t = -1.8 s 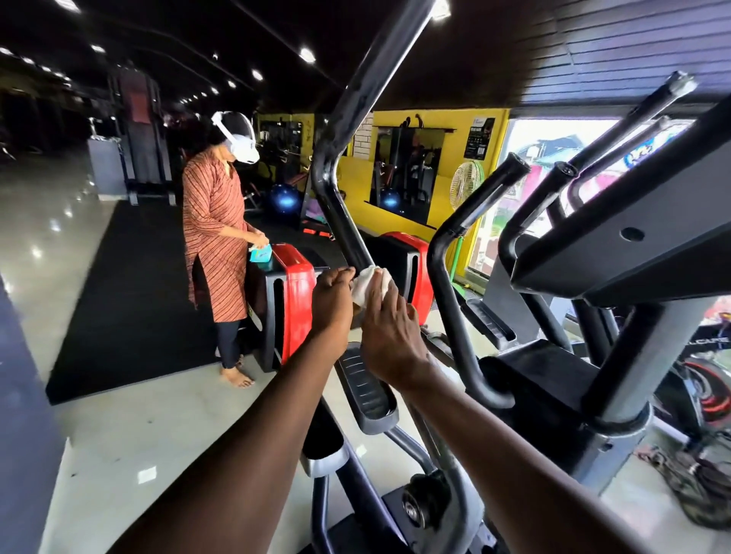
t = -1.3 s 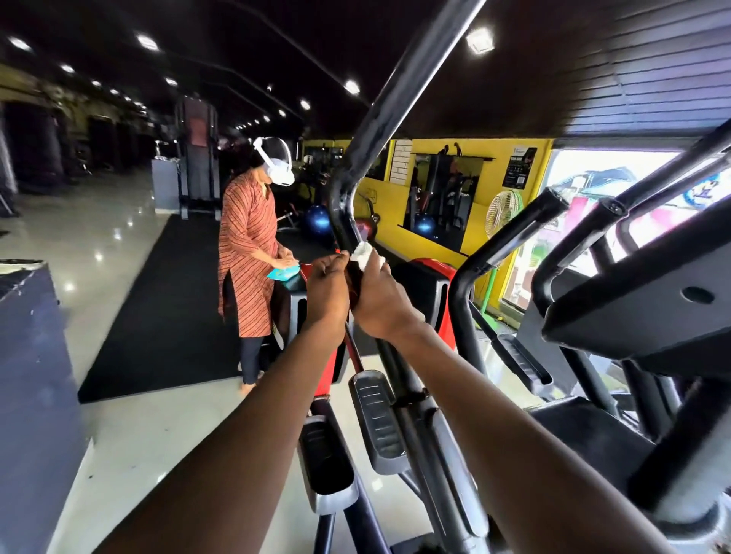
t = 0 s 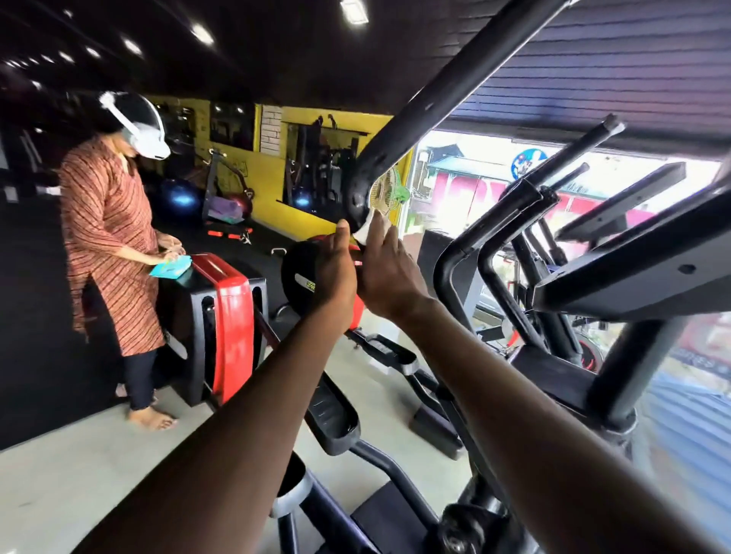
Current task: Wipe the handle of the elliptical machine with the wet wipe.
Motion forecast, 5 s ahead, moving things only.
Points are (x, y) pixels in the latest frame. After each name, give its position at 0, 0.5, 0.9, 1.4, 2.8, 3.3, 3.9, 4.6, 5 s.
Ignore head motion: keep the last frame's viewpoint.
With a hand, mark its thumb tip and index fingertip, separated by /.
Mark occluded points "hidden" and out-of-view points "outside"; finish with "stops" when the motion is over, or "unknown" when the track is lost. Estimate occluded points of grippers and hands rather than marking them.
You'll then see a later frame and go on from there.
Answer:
white wet wipe: (365, 231) (367, 211) (351, 206) (376, 121) (459, 52) (483, 44) (358, 210) (255, 314) (161, 305)
left hand: (342, 217)/(357, 234) (325, 189)/(351, 204) (339, 176)/(361, 195) (331, 141)/(364, 160) (403, 96)/(414, 143) (410, 99)/(423, 141) (358, 157)/(372, 165) (254, 296)/(260, 297) (148, 296)/(152, 294)
right hand: (350, 257)/(379, 208) (361, 229)/(370, 196) (347, 229)/(343, 199) (380, 141)/(390, 112) (462, 89)/(454, 55) (480, 59)/(491, 27) (348, 213)/(352, 201) (258, 303)/(258, 301) (162, 300)/(159, 298)

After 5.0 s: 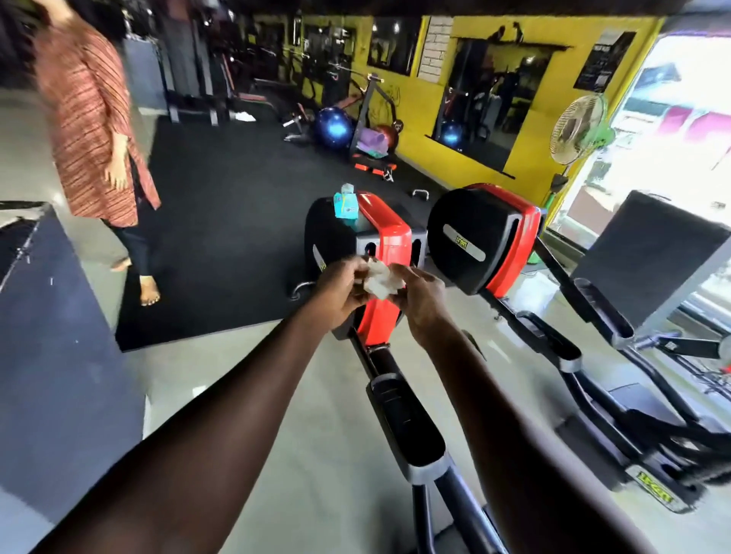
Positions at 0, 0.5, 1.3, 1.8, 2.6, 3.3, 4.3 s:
white wet wipe: (382, 280) (306, 216) (263, 133) (274, 117) (335, 106) (425, 120) (535, 152)
left hand: (367, 265)/(374, 264) (305, 204)/(303, 198) (264, 129)/(263, 127) (275, 110)/(276, 111) (336, 104)/(333, 103) (425, 121)/(426, 116) (537, 153)/(536, 150)
right hand: (383, 274)/(380, 270) (305, 211)/(306, 206) (264, 133)/(266, 132) (276, 116)/(276, 114) (338, 107)/(340, 103) (424, 121)/(426, 118) (537, 152)/(535, 150)

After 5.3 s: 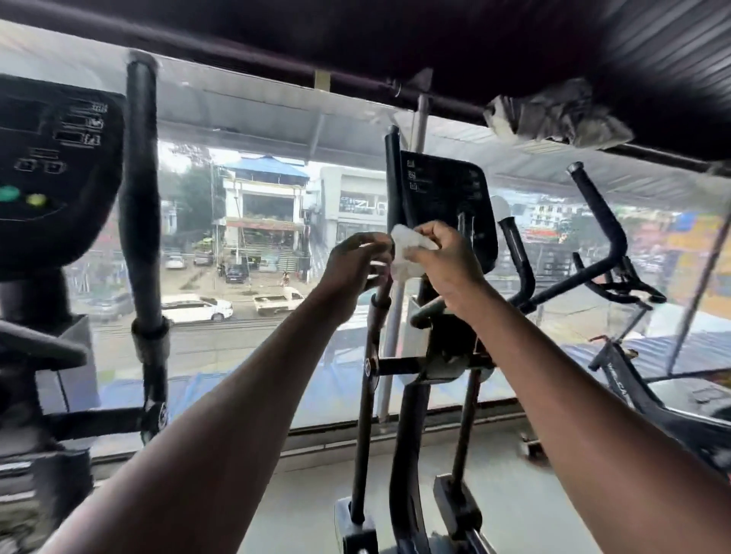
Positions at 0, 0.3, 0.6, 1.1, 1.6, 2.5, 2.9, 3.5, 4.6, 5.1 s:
white wet wipe: (408, 251) (423, 182) (399, 151) (386, 154) (389, 150) (393, 149) (393, 161) (397, 164) (382, 200) (386, 201)
left hand: (387, 248)/(390, 243) (390, 188)/(395, 186) (374, 149)/(384, 154) (367, 135)/(388, 143) (371, 140)/(390, 143) (369, 146)/(396, 153) (375, 145)/(408, 159) (369, 150)/(403, 161) (379, 174)/(387, 177) (388, 197)/(390, 191)
right hand: (402, 249)/(407, 237) (425, 173)/(419, 166) (403, 156)/(401, 146) (388, 144)/(384, 144) (394, 144)/(386, 145) (395, 154)/(392, 149) (394, 171)/(389, 169) (399, 171)/(394, 169) (385, 197)/(382, 193) (396, 204)/(392, 200)

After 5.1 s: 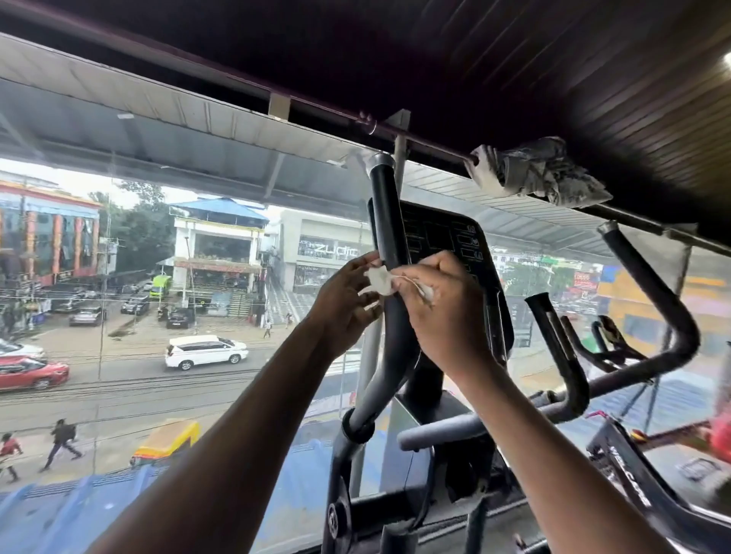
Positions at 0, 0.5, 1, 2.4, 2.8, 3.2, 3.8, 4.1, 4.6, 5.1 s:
white wet wipe: (383, 281) (372, 324) (375, 371) (377, 377) (384, 415) (378, 415) (366, 430) (381, 415) (395, 384) (401, 371)
left hand: (381, 270)/(386, 259) (384, 298)/(395, 283) (384, 307)/(397, 311) (369, 335)/(383, 332) (362, 359)/(377, 358) (364, 375)/(385, 383) (356, 376)/(373, 386) (355, 375)/(376, 389) (370, 379)/(383, 392) (368, 356)/(387, 362)
right hand: (403, 287)/(394, 279) (400, 330)/(386, 314) (400, 365)/(393, 353) (390, 394)/(382, 390) (374, 402)/(386, 392) (370, 410)/(380, 408) (371, 432)/(366, 419) (385, 405)/(375, 396) (406, 386)/(398, 363) (417, 377)/(393, 377)

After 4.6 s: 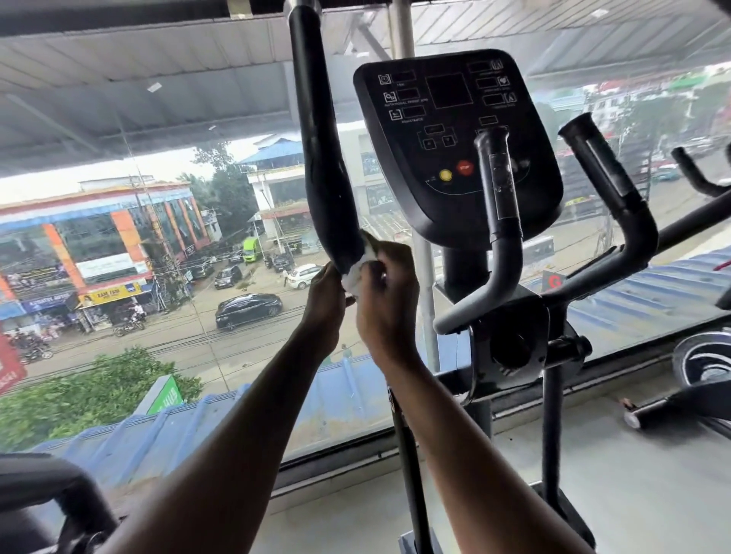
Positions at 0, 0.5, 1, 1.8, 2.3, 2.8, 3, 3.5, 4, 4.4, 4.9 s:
white wet wipe: (361, 267) (360, 253) (380, 289) (366, 320) (369, 311) (371, 304) (364, 309) (381, 307) (374, 302) stops
left hand: (350, 269)/(359, 279) (332, 246)/(349, 247) (329, 250)/(372, 252) (353, 324)/(355, 318) (361, 296)/(375, 295) (375, 294)/(377, 300) (383, 289)/(380, 294) (396, 289)/(394, 299) (384, 284)/(385, 293) (380, 297)/(382, 283) (394, 279)/(392, 279)
right hand: (370, 267)/(363, 246) (375, 254)/(358, 261) (378, 307)/(372, 290) (366, 317)/(370, 318) (380, 322)/(379, 319) (356, 308)/(376, 307) (356, 306)/(375, 308) (366, 307)/(372, 298) (358, 297)/(379, 301) (370, 306)/(372, 302) (366, 298)/(377, 281)

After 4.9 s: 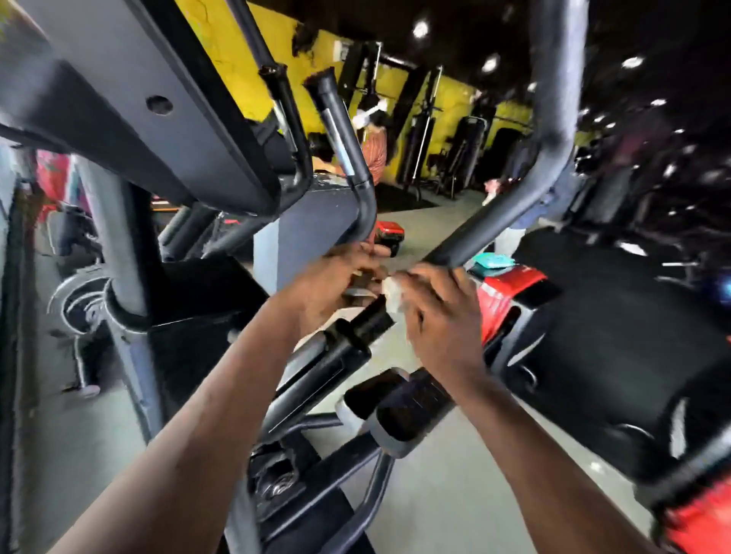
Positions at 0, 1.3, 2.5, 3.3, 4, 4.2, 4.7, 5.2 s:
white wet wipe: (393, 296) (524, 165) (535, 174) (531, 161) (560, 47) (562, 44) outside outside
left hand: (375, 261)/(391, 255) (479, 147)/(509, 189) (519, 91)/(549, 142) (492, 44)/(545, 64) outside/(573, 9) outside outside outside
right hand: (415, 287)/(398, 266) (533, 190)/(519, 173) (546, 187)/(534, 169) (545, 149)/(533, 147) (569, 71)/(564, 50) (566, 71)/(555, 62) outside outside

